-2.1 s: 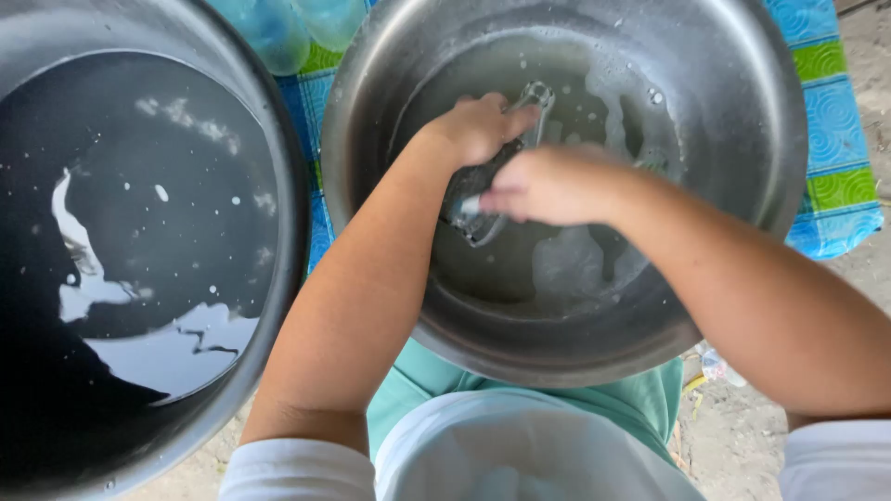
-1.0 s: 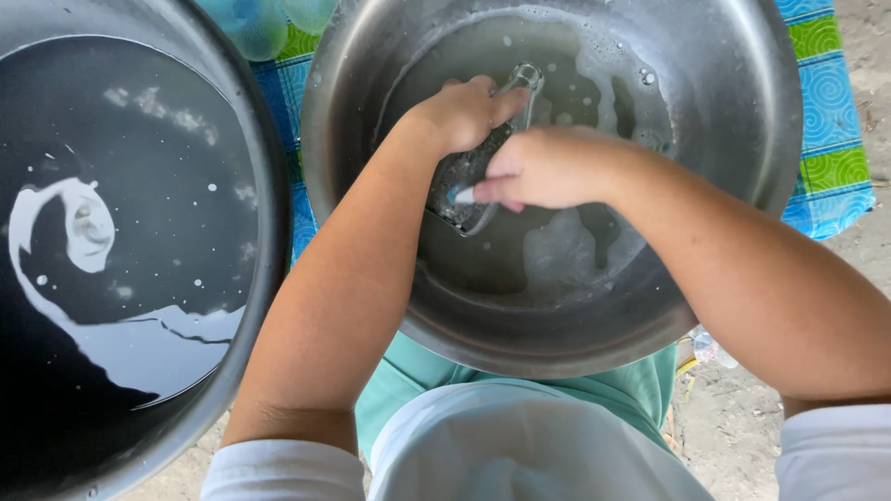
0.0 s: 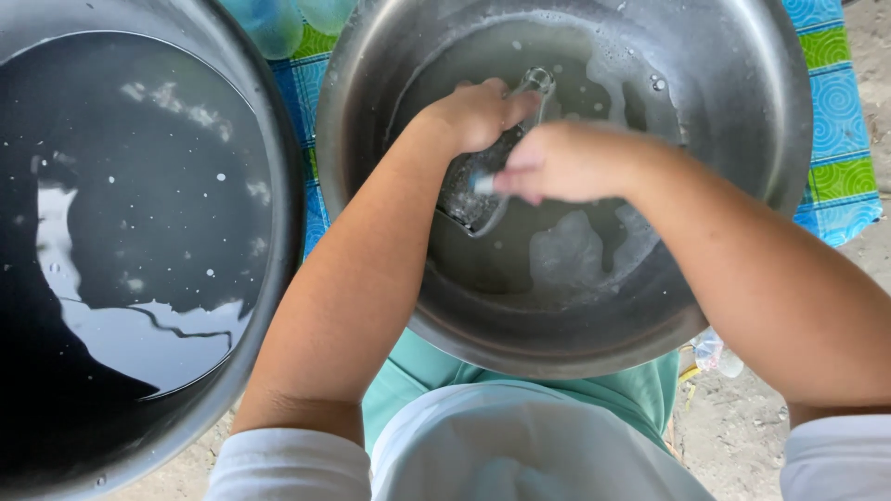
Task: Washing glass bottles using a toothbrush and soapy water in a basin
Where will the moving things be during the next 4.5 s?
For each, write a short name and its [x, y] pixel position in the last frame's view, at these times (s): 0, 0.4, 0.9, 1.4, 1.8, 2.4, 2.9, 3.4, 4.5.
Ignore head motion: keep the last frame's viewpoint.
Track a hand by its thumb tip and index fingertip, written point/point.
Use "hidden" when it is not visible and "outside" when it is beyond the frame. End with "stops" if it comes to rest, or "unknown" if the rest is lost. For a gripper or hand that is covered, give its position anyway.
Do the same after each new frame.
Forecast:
clear glass bottle: [491, 159] [494, 157] [495, 157] [501, 154] [508, 158] [501, 154] [486, 138] [496, 129] [496, 135]
white and teal toothbrush: [486, 184] [491, 200] [477, 201] [459, 208] [483, 161] [501, 176] [562, 113] [538, 93] [537, 108]
left hand: [530, 99]/[503, 107] [534, 97]/[503, 103] [533, 98]/[506, 105] [519, 120]/[530, 103] [522, 109]/[534, 117] [537, 84]/[508, 90] [507, 46]/[494, 59] [490, 41]/[483, 64] [494, 40]/[473, 56]
right hand: [491, 183]/[539, 204] [504, 198]/[532, 211] [489, 197]/[530, 218] [471, 207]/[512, 230] [491, 160]/[531, 190] [506, 178]/[542, 192] [584, 152]/[560, 102] [561, 103]/[546, 86] [564, 121]/[554, 99]

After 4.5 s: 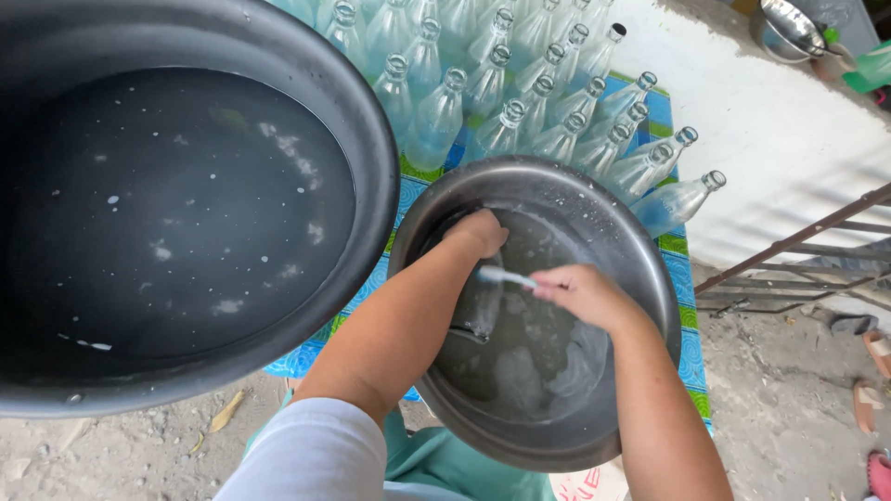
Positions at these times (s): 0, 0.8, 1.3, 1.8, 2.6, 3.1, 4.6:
clear glass bottle: [480, 288] [480, 297] [477, 300] [472, 307] [519, 260] [509, 270] [518, 260]
white and teal toothbrush: [523, 281] [508, 318] [504, 321] [528, 292] [558, 284] [586, 272] [545, 284]
left hand: [507, 231]/[485, 233] [505, 241]/[485, 247] [504, 243]/[484, 243] [485, 259]/[493, 242] [542, 204]/[527, 207] [505, 238]/[452, 263] [516, 289]/[487, 250]
right hand: [539, 296]/[534, 282] [518, 328]/[513, 318] [516, 333]/[512, 326] [542, 307]/[538, 292] [553, 288]/[560, 286] [578, 275]/[569, 282] [553, 307]/[542, 311]

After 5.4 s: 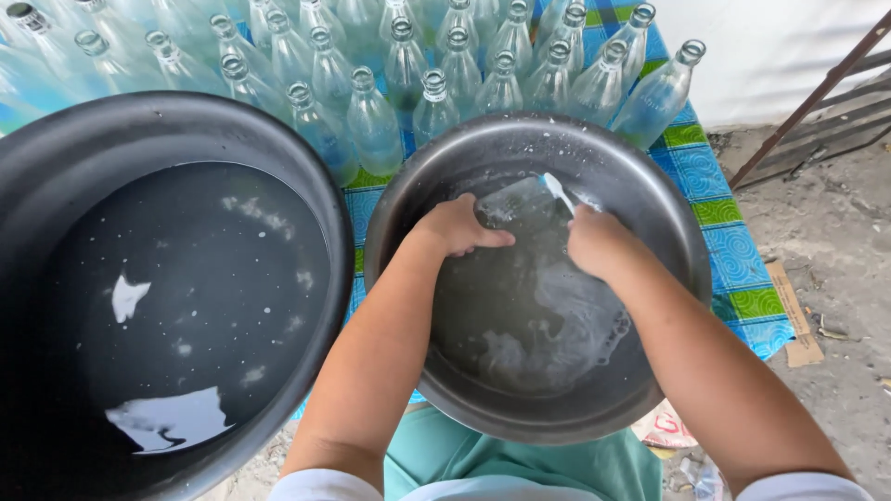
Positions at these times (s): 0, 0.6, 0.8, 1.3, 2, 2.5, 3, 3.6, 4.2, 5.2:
white and teal toothbrush: [569, 205] [563, 208] [556, 214] [558, 213] [551, 211] [518, 235] [531, 222] [557, 207] [577, 201] [562, 201]
left hand: [511, 238]/[468, 207] [496, 253]/[466, 206] [495, 255]/[464, 208] [492, 257]/[464, 210] [473, 249]/[467, 210] [472, 254]/[463, 213] [496, 257]/[452, 202] [511, 245]/[457, 212] [502, 254]/[467, 209] [524, 252]/[468, 228]
right hand: [564, 222]/[575, 225] [572, 230]/[585, 230] [570, 242]/[577, 238] [566, 247]/[576, 235] [559, 235]/[575, 236] [531, 253]/[540, 263] [543, 245]/[551, 246] [564, 234]/[582, 221] [574, 216]/[595, 208] [543, 196]/[546, 195]

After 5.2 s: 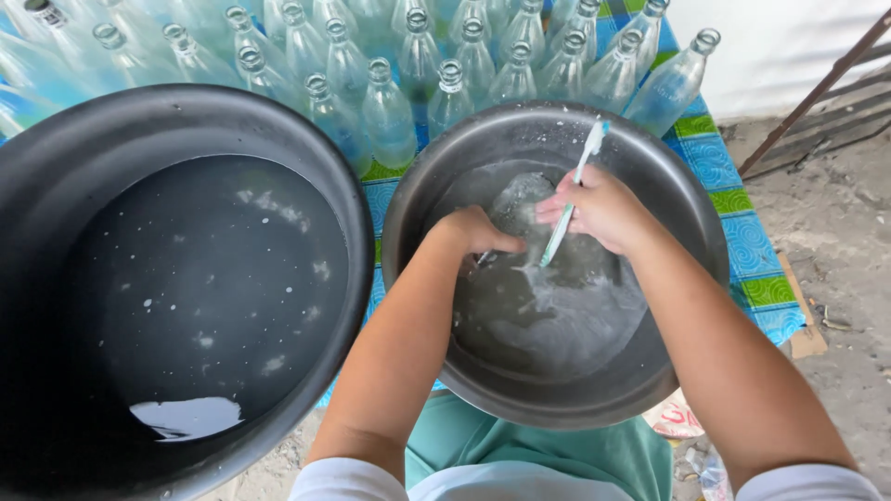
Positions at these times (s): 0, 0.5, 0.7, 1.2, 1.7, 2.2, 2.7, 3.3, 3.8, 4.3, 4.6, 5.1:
clear glass bottle: [512, 220] [516, 231] [518, 227] [520, 224] [532, 240] [542, 245] [491, 267] [433, 224] [458, 189] [472, 174] [499, 195] [496, 199]
white and teal toothbrush: [574, 195] [568, 227] [598, 217] [581, 254] [589, 235] [593, 233] [590, 224] [573, 221] [566, 222] [571, 216] [604, 213] [606, 272]
left hand: [536, 246]/[477, 223] [533, 200]/[494, 235] [500, 197]/[480, 203] [534, 189]/[493, 191] [502, 232]/[557, 205] [540, 279]/[547, 219] [543, 242]/[507, 229] [480, 251]/[469, 223] [477, 223]/[491, 201] [491, 204]/[517, 182] [501, 209]/[521, 182] [493, 223]/[518, 185]
right hand: [556, 190]/[557, 189] [554, 226]/[550, 227] [593, 215]/[586, 218] [582, 247]/[579, 239] [583, 230]/[583, 226] [591, 242]/[589, 225] [575, 224]/[579, 216] [568, 228]/[568, 227] [566, 234]/[563, 231] [575, 227]/[575, 215] [607, 222]/[605, 230] [623, 287]/[621, 284]

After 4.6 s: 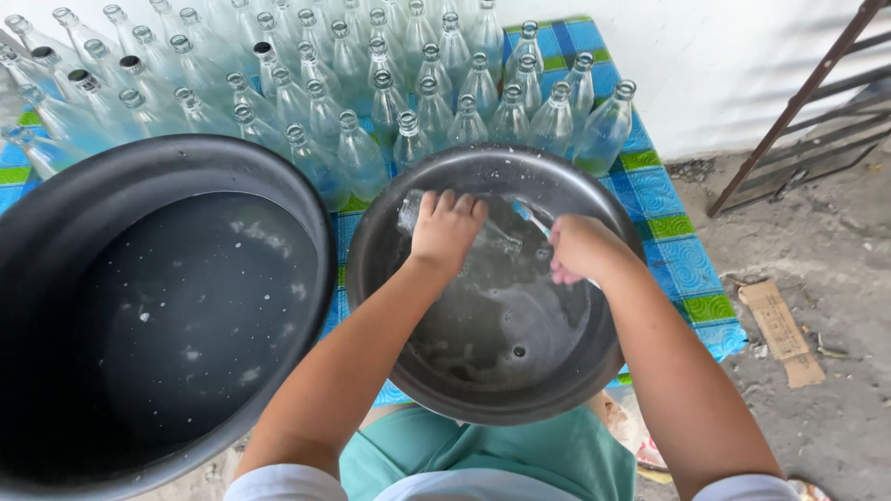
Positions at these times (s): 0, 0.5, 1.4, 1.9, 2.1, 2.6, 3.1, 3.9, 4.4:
clear glass bottle: [457, 223] [456, 227] [472, 246] [474, 243] [473, 244] [474, 223] [471, 213] [486, 256] [487, 244]
white and teal toothbrush: [550, 237] [546, 288] [528, 276] [529, 260] [519, 260] [522, 266] [513, 251] [522, 306] [532, 305]
left hand: [460, 236]/[474, 211] [454, 248]/[476, 214] [468, 280]/[484, 226] [441, 221]/[446, 233] [463, 204]/[436, 231] [449, 175]/[429, 198] [446, 179]/[438, 182] [483, 213]/[445, 224] [486, 211]/[465, 201]
right hand: [552, 245]/[554, 253] [559, 300]/[562, 299] [547, 294]/[544, 281] [547, 286]/[547, 272] [542, 279]/[544, 276] [539, 289]/[552, 305] [531, 286]/[537, 277] [550, 332]/[562, 346] [550, 338]/[566, 344]

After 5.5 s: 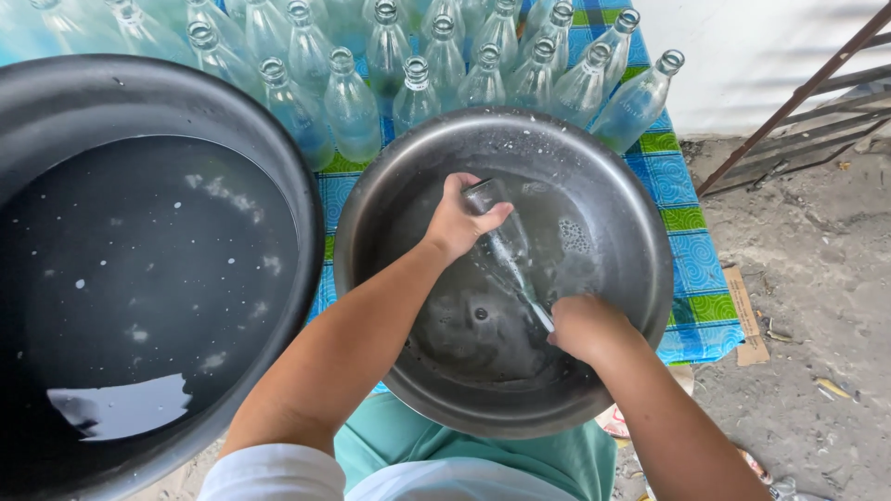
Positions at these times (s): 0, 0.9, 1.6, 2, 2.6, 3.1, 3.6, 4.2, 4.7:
clear glass bottle: [501, 239] [484, 217] [466, 189] [465, 177] [475, 177] [484, 178] [481, 168] [468, 164] [470, 162]
white and teal toothbrush: [532, 302] [516, 250] [509, 250] [516, 221] [528, 210] [517, 233] [530, 210] [516, 234] [522, 238]
left hand: [520, 207]/[486, 186] [462, 157]/[427, 188] [431, 138]/[438, 153] [416, 126]/[440, 137] [423, 126]/[437, 133] [483, 156]/[474, 142] [458, 142]/[461, 139] [452, 137]/[451, 130] [466, 144]/[456, 129]
right hand: [552, 330]/[565, 329] [545, 296]/[554, 297] [554, 286]/[543, 266] [565, 264]/[562, 243] [573, 257]/[575, 237] [546, 267]/[545, 260] [580, 249]/[559, 264] [555, 268]/[547, 245] [552, 280]/[549, 265]

